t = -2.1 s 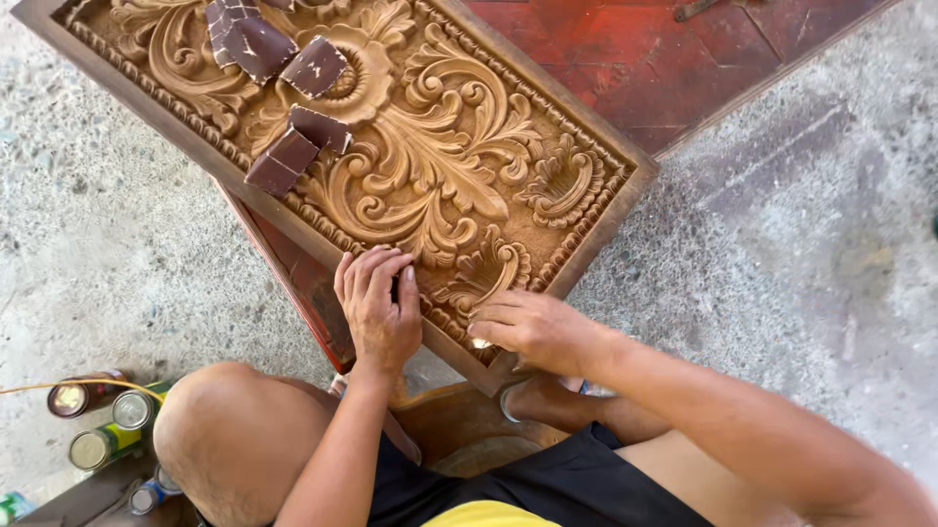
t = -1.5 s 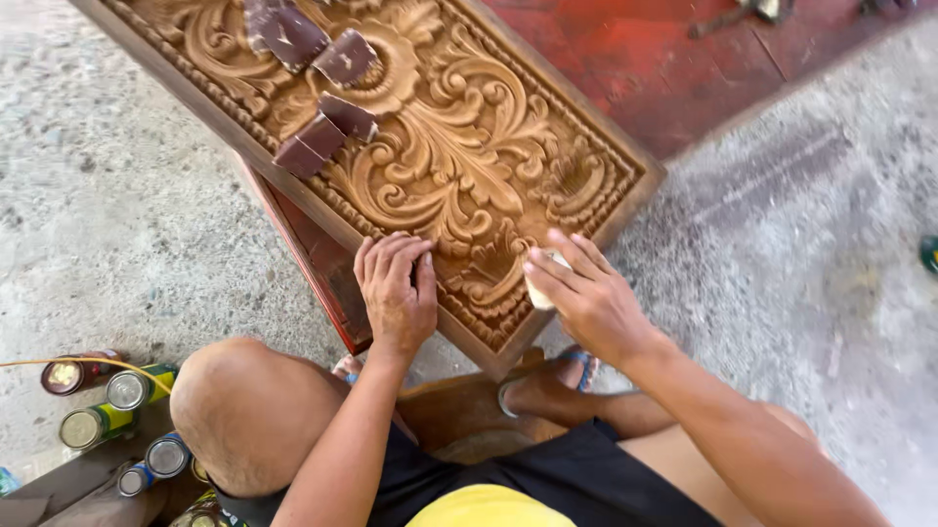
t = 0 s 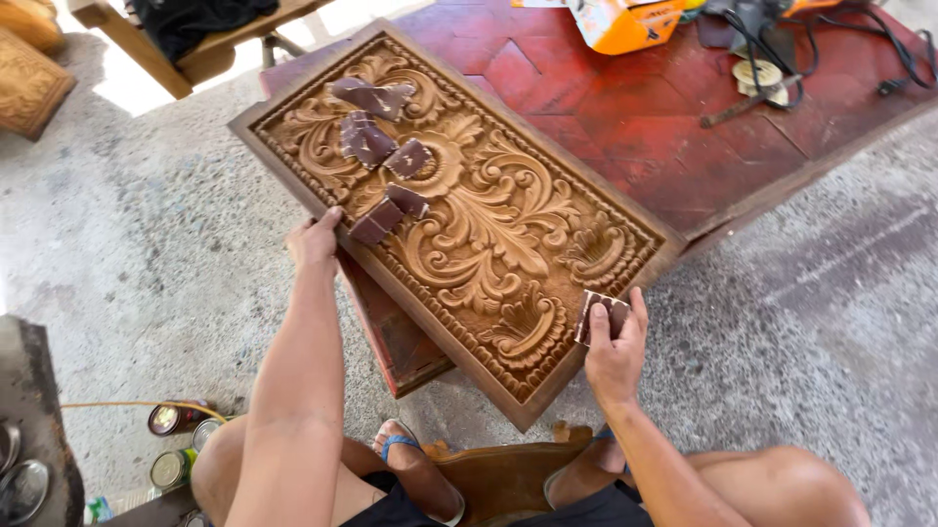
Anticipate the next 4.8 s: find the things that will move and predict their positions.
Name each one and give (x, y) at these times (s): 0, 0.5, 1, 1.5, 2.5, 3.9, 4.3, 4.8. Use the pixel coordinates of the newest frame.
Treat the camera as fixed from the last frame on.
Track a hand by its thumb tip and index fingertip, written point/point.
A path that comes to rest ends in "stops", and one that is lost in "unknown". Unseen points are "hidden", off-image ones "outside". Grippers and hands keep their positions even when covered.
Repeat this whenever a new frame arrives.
carved wooden panel: (454, 212) (467, 260) (461, 252) (463, 246) (463, 246) (465, 240) stops
square sandpaper piece with white creases: (602, 318) (656, 306) (528, 232) (501, 234) stops
small brown sandpaper strip: (407, 201) (407, 201) (407, 201) (430, 252) (473, 253) stops
folded dark brown sandpaper piece: (377, 222) (377, 222) (410, 292) (411, 285) (453, 240) (448, 221) stops
curled brown sandpaper piece: (374, 145) (374, 145) (374, 145) (374, 145) (370, 206) (547, 362) (565, 362) (582, 358)
left hand: (341, 192)/(333, 200) (364, 298)/(341, 304) (409, 304)/(390, 286) (401, 305)/(391, 291) (376, 209)/(341, 172) (548, 362)/(547, 349) (550, 374)/(555, 351) (567, 360)/(574, 347)
right hand: (599, 309)/(602, 303) (645, 295)/(660, 290) (538, 225)/(558, 206) (448, 266)/(461, 260) (488, 264)/(503, 227) (616, 267)/(668, 234) (616, 272)/(675, 245) (618, 275)/(678, 247)

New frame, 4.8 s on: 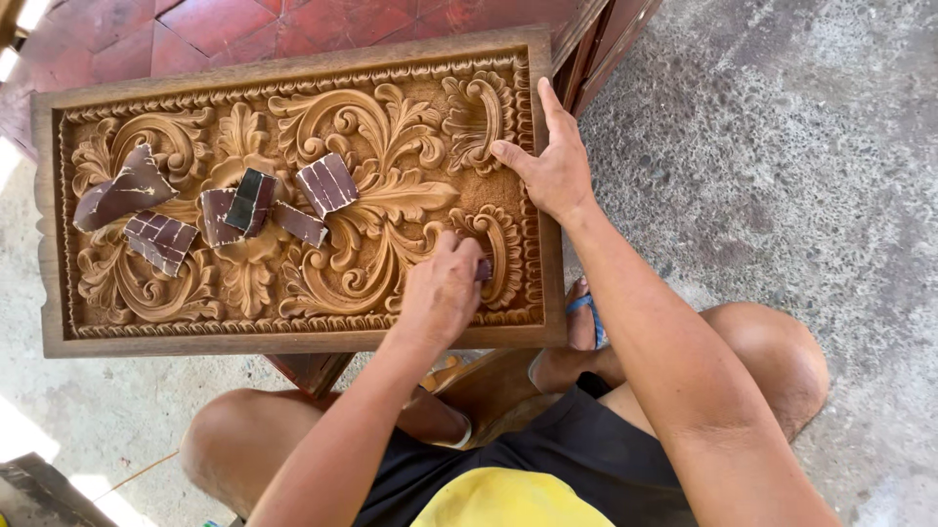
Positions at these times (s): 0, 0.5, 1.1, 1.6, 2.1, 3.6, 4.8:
curled brown sandpaper piece: (482, 269) (459, 289) (466, 288) (464, 306) (462, 295) (473, 278) (473, 273)
left hand: (473, 276)/(472, 260) (454, 297)/(448, 284) (466, 297)/(462, 280) (469, 301)/(462, 290) (464, 294)/(457, 284) (463, 284)/(467, 269) (469, 273)/(472, 263)
right hand: (492, 151)/(549, 80) (494, 150)/(550, 80) (494, 148)/(551, 78) (494, 145)/(552, 73) (494, 145)/(551, 74) (516, 160)/(551, 107) (517, 161)/(550, 109)

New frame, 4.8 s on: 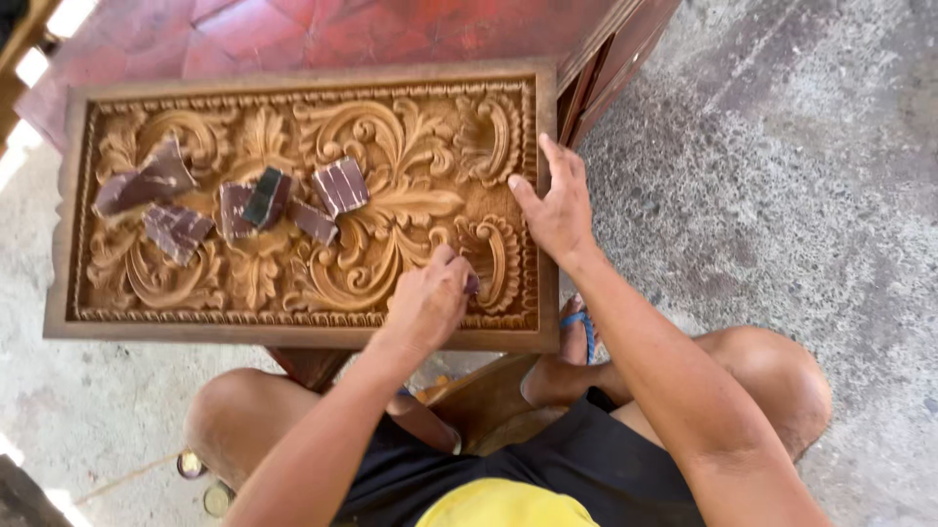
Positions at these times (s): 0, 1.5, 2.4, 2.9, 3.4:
curled brown sandpaper piece: (471, 284) (480, 354) (473, 307) stops
left hand: (467, 284)/(471, 275) (474, 394)/(440, 336) (465, 320)/(465, 300) stops
right hand: (518, 183)/(550, 138) (481, 376)/(475, 357) (468, 192)/(490, 151) (459, 198)/(478, 152) (454, 199)/(475, 153)

